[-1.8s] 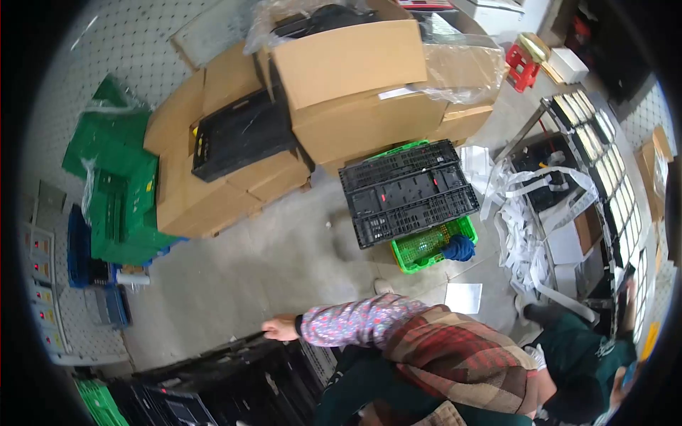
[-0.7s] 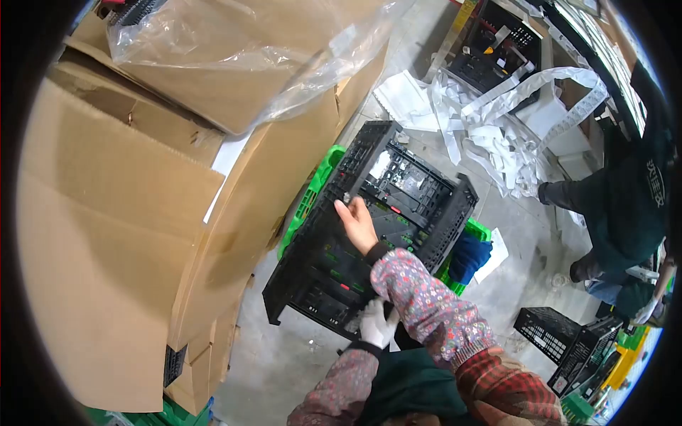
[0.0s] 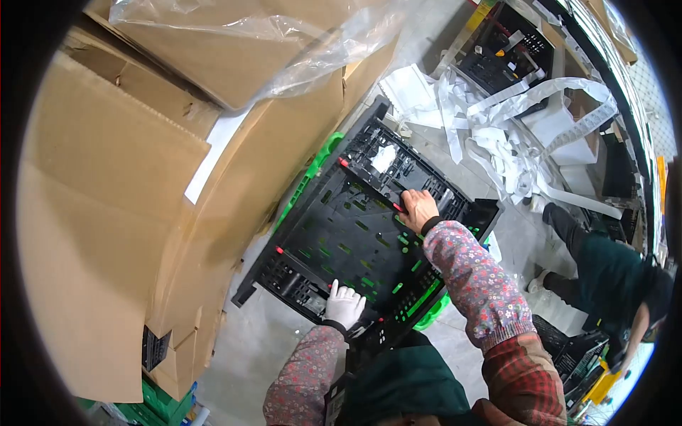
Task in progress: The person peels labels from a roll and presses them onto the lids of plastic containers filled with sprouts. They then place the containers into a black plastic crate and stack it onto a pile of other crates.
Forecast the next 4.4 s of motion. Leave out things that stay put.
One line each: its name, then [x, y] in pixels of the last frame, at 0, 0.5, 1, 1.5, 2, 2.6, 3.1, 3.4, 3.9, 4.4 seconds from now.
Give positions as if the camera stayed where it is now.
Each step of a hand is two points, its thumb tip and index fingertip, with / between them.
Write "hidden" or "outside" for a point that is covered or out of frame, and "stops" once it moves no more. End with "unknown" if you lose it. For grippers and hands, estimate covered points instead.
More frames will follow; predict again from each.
black folding plastic crate: [362, 234] [360, 248] [351, 244] [336, 262] [346, 241] [359, 238] [364, 251] [369, 221] stops
left hand: [364, 301]/[356, 300] [327, 340]/[322, 344] [314, 330]/[302, 318] [305, 333]/[302, 315] [297, 354]/[287, 352] [309, 384]/[299, 390] [313, 342]/[292, 332] [301, 356]/[272, 351] [418, 386]/[415, 380] [514, 339]/[512, 333]
right hand: [403, 214]/[409, 200] [443, 172]/[459, 146] [446, 162]/[429, 143] [450, 168]/[439, 140] [492, 162]/[493, 154] [536, 141]/[539, 135] [464, 240]/[472, 209] [465, 338]/[473, 326] [522, 348]/[516, 348] [540, 370]/[529, 372]

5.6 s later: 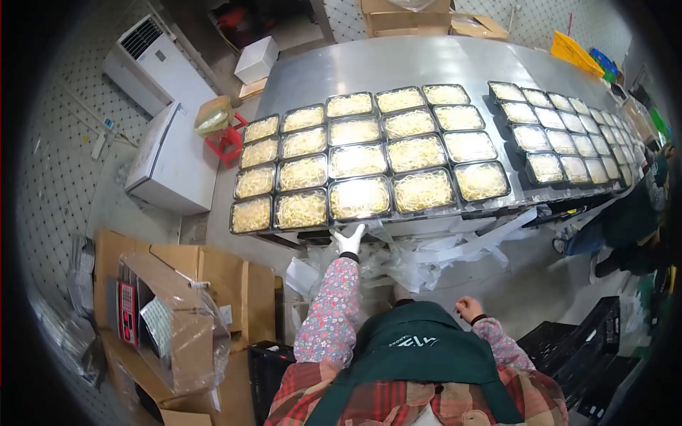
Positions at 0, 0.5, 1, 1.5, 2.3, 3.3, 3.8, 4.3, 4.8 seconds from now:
long white strip of labels: [350, 233] [371, 242] [267, 239] [163, 281] [212, 237] [227, 213] [239, 191] [242, 188] [242, 178]
white printed label: hidden hidden hidden hidden hidden hidden [234, 176] [260, 152] [261, 151]
left hand: [361, 226]/[333, 230] [372, 237]/[374, 235] [279, 243]/[276, 225] [96, 298]/[96, 290] [211, 230]/[212, 230] [226, 207]/[228, 203] [242, 184]/[245, 182] [234, 181]/[237, 179] [239, 164]/[235, 156]
right hand: [456, 305]/[457, 305] [396, 232]/[397, 230] [270, 231]/[273, 228] [247, 206]/[253, 207] [237, 205]/[246, 198] [254, 177]/[259, 176] [238, 172]/[242, 174] [263, 149]/[270, 149] [239, 153]/[241, 153]

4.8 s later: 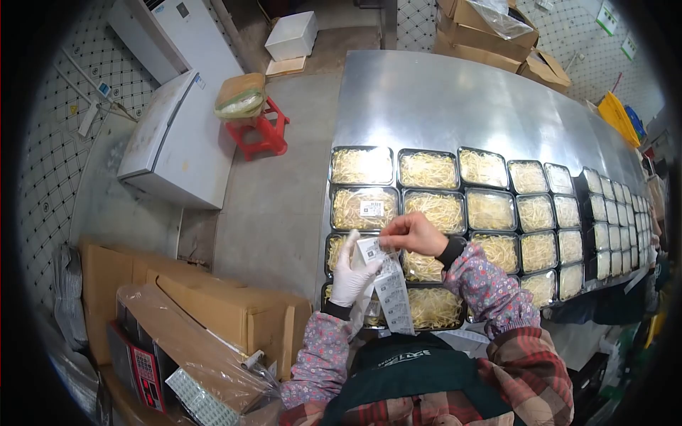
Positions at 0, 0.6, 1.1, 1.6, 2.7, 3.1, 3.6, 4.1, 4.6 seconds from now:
long white strip of labels: [389, 288] [377, 278] [415, 268] [425, 265] [439, 288] [438, 291] [439, 320] [421, 320] [403, 335]
white printed label: [372, 249] [369, 168] stops
white printed label: hidden hidden [410, 225] [436, 169] stops
white printed label: hidden hidden hidden hidden hidden hidden [462, 260] [446, 261] [446, 261]
left hand: [379, 260]/[357, 232] [365, 259]/[361, 248] [415, 228]/[408, 211] [420, 236]/[417, 229] [426, 269]/[421, 264] [423, 275]/[417, 263] [434, 316]/[431, 302] [414, 312]/[412, 304] [384, 323]/[386, 317]
right hand: [384, 244]/[381, 239] [374, 162]/[377, 156] [423, 219]/[419, 217] [443, 165]/[447, 166] [448, 210]/[454, 211] [461, 245]/[454, 241] [471, 259]/[471, 259] [460, 275]/[465, 273] [460, 306]/[461, 308]

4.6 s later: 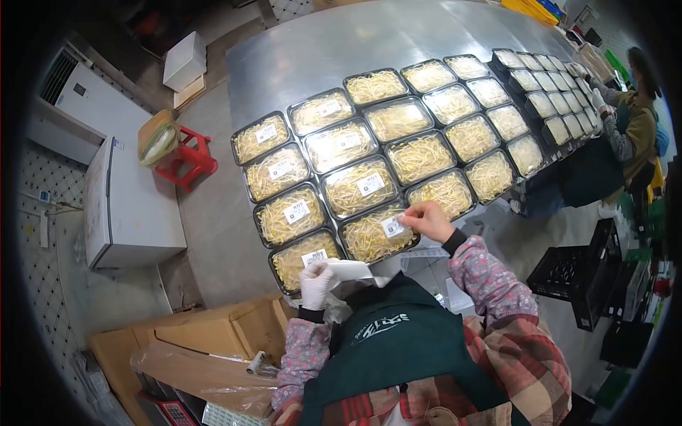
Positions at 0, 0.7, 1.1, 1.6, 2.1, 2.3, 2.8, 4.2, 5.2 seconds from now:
long white strip of labels: [357, 272] [368, 255] [452, 254] [475, 243] [470, 215] [474, 209] [437, 192] [441, 152] [465, 136]
white printed label: hidden hidden [460, 241] [476, 191] [455, 192] [455, 192] [455, 192] [455, 192] hidden
white printed label: hidden hidden hidden hidden hidden hidden [431, 154] [447, 130] hidden
white printed label: hidden hidden hidden hidden hidden hidden hidden [421, 125] [388, 82]
left hand: [331, 267]/[332, 260] [336, 241]/[332, 223] [443, 240]/[442, 238] [477, 248]/[469, 240] [464, 213]/[461, 212] [461, 204]/[456, 203] [424, 180]/[418, 173] [440, 126]/[396, 106] [450, 108]/[435, 100]
right hand: [401, 219]/[405, 221] [392, 257]/[387, 247] [471, 237]/[466, 232] [483, 184]/[481, 183] [484, 195]/[473, 185] [479, 184]/[475, 183] [438, 149]/[437, 143] [431, 117]/[426, 118] [454, 93]/[449, 96]

